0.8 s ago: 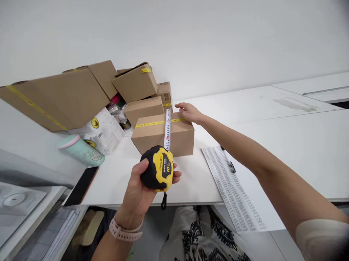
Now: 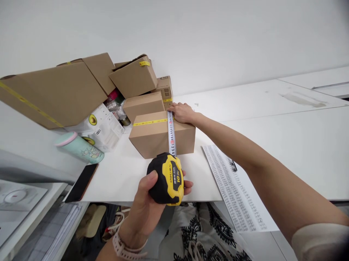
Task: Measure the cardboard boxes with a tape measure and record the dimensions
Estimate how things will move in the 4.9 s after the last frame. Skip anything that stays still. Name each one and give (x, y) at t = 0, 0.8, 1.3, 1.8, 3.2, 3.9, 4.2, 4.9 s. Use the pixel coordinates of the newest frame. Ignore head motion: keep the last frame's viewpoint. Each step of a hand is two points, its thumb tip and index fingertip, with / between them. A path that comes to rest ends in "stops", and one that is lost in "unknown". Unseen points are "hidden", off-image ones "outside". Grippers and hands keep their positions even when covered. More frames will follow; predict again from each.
yellow and black tape measure: (166, 179) (172, 191) (147, 115) (148, 120) stops
black and white pen: (232, 164) (232, 164) (232, 164) (261, 130) (251, 138) stops
left hand: (156, 168)/(176, 164) (181, 205)/(167, 151) (169, 124)/(153, 99) (213, 154)/(217, 134) (242, 176)/(233, 157) stops
right hand: (173, 113)/(167, 112) (192, 134)/(173, 126) (224, 145)/(229, 144) (242, 135)/(240, 135) (231, 144)/(236, 145) stops

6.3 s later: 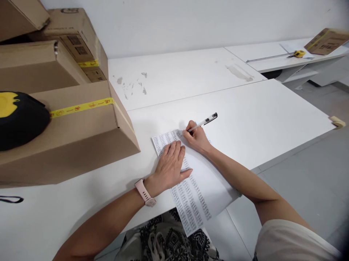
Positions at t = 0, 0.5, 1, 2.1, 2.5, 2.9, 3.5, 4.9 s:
yellow and black tape measure: (16, 120) (16, 120) (16, 120) (16, 120) (16, 120) (31, 110) (36, 227) outside
cardboard box with yellow tape stripe: (69, 133) (69, 133) (69, 133) (69, 133) (69, 133) (69, 133) (69, 133) (94, 165)
black and white pen: (201, 124) (201, 123) (201, 123) (207, 129) (184, 156) stops
left hand: (192, 168)/(184, 148) (192, 169)/(184, 148) (192, 169)/(183, 148) (191, 168)/(184, 147) (121, 162)/(101, 148) (39, 129)/outside unknown
right hand: (184, 133)/(188, 133) (184, 133)/(188, 133) (184, 133)/(189, 133) (186, 127)/(188, 128) (191, 131)/(180, 121) (186, 128)/(180, 121) (66, 225)/(84, 211) (127, 142)/(153, 141)

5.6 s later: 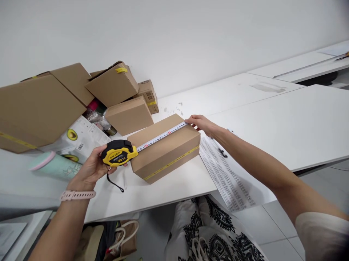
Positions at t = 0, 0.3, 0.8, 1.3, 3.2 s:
yellow and black tape measure: (118, 153) (118, 153) (120, 153) (102, 165) (140, 228)
left hand: (112, 148)/(116, 147) (114, 148)/(118, 148) (111, 147)/(120, 149) (90, 160)/(102, 162) outside/(143, 193)
right hand: (184, 121)/(191, 124) (183, 122)/(188, 122) (180, 125)/(180, 122) (178, 126)/(181, 123) (172, 110)/(173, 106)

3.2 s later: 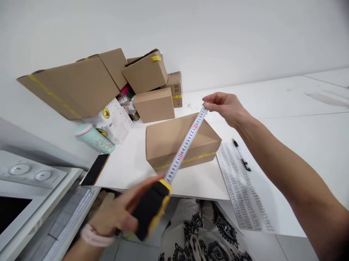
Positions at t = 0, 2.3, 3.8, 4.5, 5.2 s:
yellow and black tape measure: (152, 208) (124, 176) (209, 210) (208, 216) (195, 181)
cardboard box with yellow tape stripe: (182, 143) (180, 140) (174, 132) stops
left hand: (137, 230)/(159, 179) (105, 193)/(115, 151) (197, 224)/(212, 191) (213, 251)/(212, 183) (195, 191)/(194, 162)
right hand: (202, 106)/(204, 102) (210, 135)/(207, 122) (181, 113)/(177, 114) (183, 101)/(180, 100) (236, 150)/(242, 148)

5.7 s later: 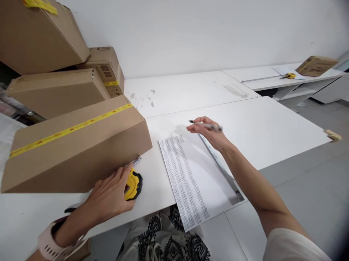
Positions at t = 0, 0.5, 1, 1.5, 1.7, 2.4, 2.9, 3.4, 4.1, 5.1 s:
yellow and black tape measure: (133, 185) (127, 181) stops
black and white pen: (206, 125) (205, 133) stops
left hand: (128, 193)/(131, 165) (193, 172)/(194, 156) (195, 166)/(189, 150) stops
right hand: (195, 128)/(195, 124) (183, 136)/(185, 136) (185, 137)/(190, 139) stops

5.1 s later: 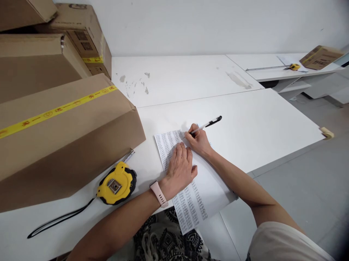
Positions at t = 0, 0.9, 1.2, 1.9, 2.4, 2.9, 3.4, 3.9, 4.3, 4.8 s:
yellow and black tape measure: (117, 184) (117, 184) (117, 184) (126, 180) (83, 216) (14, 232) outside (34, 98) (96, 87) (100, 88)
cardboard box with yellow tape stripe: (68, 141) (68, 141) (68, 141) (68, 141) (68, 141) (79, 144) (101, 124) (103, 129) stops
black and white pen: (205, 125) (205, 125) (206, 125) (183, 154) stops
left hand: (195, 164)/(188, 147) (195, 164)/(187, 148) (195, 164)/(187, 147) (139, 189)/(123, 174) (85, 260)/(34, 222) outside outside outside/(29, 77) (101, 57)/(106, 78) (105, 61)/(111, 82)
right hand: (186, 134)/(190, 137) (186, 134)/(191, 136) (187, 133)/(191, 136) (189, 133)/(180, 125) (173, 138)/(163, 128) (140, 139)/(133, 129) (149, 114)/(149, 116) (133, 104)/(144, 83) (133, 104)/(127, 84) (134, 104)/(122, 93)

